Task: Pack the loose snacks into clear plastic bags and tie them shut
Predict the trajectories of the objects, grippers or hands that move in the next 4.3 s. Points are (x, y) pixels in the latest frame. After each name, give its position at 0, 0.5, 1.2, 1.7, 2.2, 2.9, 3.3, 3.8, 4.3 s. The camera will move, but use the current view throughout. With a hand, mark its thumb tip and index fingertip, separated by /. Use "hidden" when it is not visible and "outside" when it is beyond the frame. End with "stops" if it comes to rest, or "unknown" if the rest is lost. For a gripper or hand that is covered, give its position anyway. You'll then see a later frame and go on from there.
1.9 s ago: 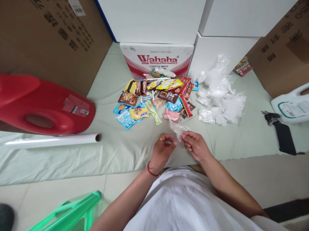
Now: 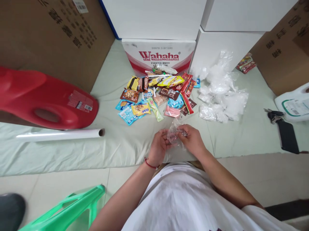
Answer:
clear plastic wrap: (175, 137) (178, 135) (178, 138) (181, 139) (177, 141) (170, 145) (172, 141) (170, 140) (164, 137)
left hand: (166, 130)/(170, 133) (158, 126)/(158, 133) (160, 135)/(157, 136) (153, 136)/(159, 139) (159, 134)/(157, 139) (153, 134)/(150, 138) (156, 137)/(153, 141) (154, 134)/(152, 138) (137, 142)/(135, 146)
right hand: (177, 133)/(176, 131) (199, 132)/(199, 134) (198, 132)/(194, 131) (166, 137)/(161, 135) (173, 139)/(168, 140) (173, 134)/(171, 135) (162, 140)/(158, 140) (166, 140)/(163, 140) (180, 150)/(173, 151)

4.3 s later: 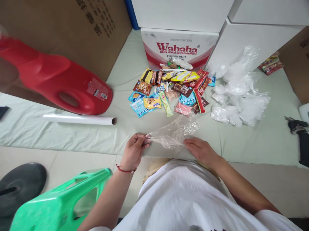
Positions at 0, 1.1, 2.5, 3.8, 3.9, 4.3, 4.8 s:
clear plastic wrap: (174, 133) (177, 141) (181, 139) (180, 139) (181, 138) (177, 138) (177, 137)
left hand: (147, 134)/(144, 138) (161, 123)/(160, 128) (168, 127)/(169, 119) (163, 130)/(164, 119) stops
right hand: (188, 148)/(181, 147) (205, 160)/(199, 159) (196, 115)/(195, 117) (201, 129)/(197, 123) (206, 124)/(203, 121) (179, 113)/(180, 105) (177, 94)/(181, 88)

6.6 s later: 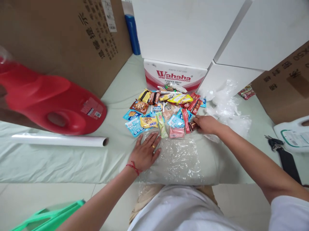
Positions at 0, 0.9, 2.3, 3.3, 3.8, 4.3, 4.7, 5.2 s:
clear plastic wrap: (175, 160) (168, 160) (175, 161) (174, 159) (173, 159) (171, 159) (171, 159) (173, 162)
dark brown cocoa snack packet: (194, 123) (166, 157) (170, 155) stops
right hand: (198, 129)/(193, 124) (170, 164)/(168, 152) (175, 122)/(173, 120) (168, 101)/(168, 101) (160, 98)/(158, 97) (162, 112)/(159, 107) (167, 114)/(166, 105) (179, 135)/(174, 131)

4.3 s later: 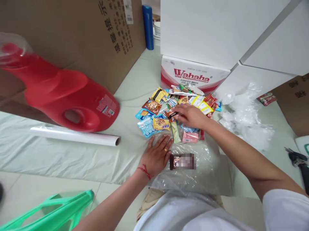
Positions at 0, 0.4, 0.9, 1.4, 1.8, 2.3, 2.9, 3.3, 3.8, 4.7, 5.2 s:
clear plastic wrap: (184, 166) (184, 165) (186, 168) (187, 169) (186, 170) (186, 168) (178, 166) (180, 163) (183, 163) (180, 160) (179, 159)
pink snack packet: (191, 137) (191, 137) (188, 136) (190, 134) (191, 138) (196, 127) stops
left hand: (170, 151)/(174, 140) (170, 151)/(174, 140) (169, 151)/(175, 140) (170, 151)/(174, 140) (170, 151)/(174, 140) (170, 151)/(174, 140) (169, 150)/(173, 138) (161, 175)/(167, 155) (192, 212)/(200, 197) (161, 183)/(166, 167) (161, 173)/(163, 161)
right hand: (178, 114)/(174, 108) (181, 116)/(180, 106) (194, 141)/(188, 136) (199, 136)/(196, 128) (196, 137)/(195, 138) (208, 145)/(200, 139) (195, 156)/(191, 156) (191, 145)/(189, 146) (190, 145)/(189, 147) (189, 144)/(191, 147) (190, 144)/(192, 146)

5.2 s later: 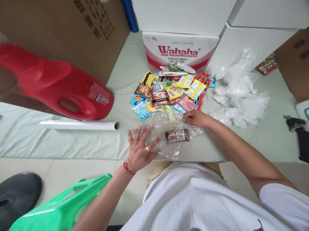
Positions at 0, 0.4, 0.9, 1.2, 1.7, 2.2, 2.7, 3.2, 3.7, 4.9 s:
clear plastic wrap: (174, 135) (175, 132) (177, 130) (177, 129) (180, 130) (177, 134) (177, 135) (182, 134) (186, 138) (177, 133)
dark brown cocoa snack packet: (177, 136) (177, 136) (177, 136) (177, 136) (177, 136) (173, 136) (175, 136) (181, 136) (185, 138) (177, 133)
left hand: (158, 148)/(159, 138) (150, 138)/(151, 146) (153, 130)/(149, 132) (153, 125)/(152, 125) (162, 127)/(166, 121) (160, 127)/(158, 125) (157, 132)/(155, 127) (176, 137)/(178, 132) (178, 141)/(181, 130) (176, 143)/(184, 135)
right hand: (183, 121)/(186, 123) (191, 126)/(188, 122) (196, 127)/(194, 124) (200, 124)/(199, 125) (181, 115)/(178, 112) (177, 139)/(175, 139) (176, 151)/(177, 149) (184, 142)/(181, 143) (202, 144)/(201, 143) (169, 157)/(166, 146)

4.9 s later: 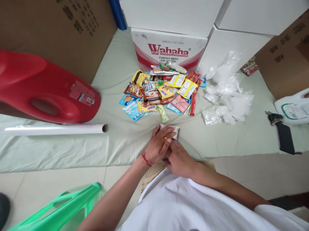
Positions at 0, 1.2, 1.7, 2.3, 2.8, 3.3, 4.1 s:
clear plastic wrap: (171, 132) (259, 128) (257, 86) (247, 66) stops
dark brown cocoa snack packet: (171, 132) (259, 128) (257, 86) (247, 66) stops
clear plastic wrap: (211, 116) (211, 116) (211, 116) (211, 116) (210, 117) (184, 123) (173, 128)
left hand: (170, 142)/(178, 134) (201, 131)/(198, 130) unknown
right hand: (164, 158)/(160, 147) (256, 125)/(252, 123) (264, 78)/(261, 80) (270, 59)/(267, 55) (211, 114)/(210, 116) (194, 124)/(194, 126) (179, 121)/(181, 121)

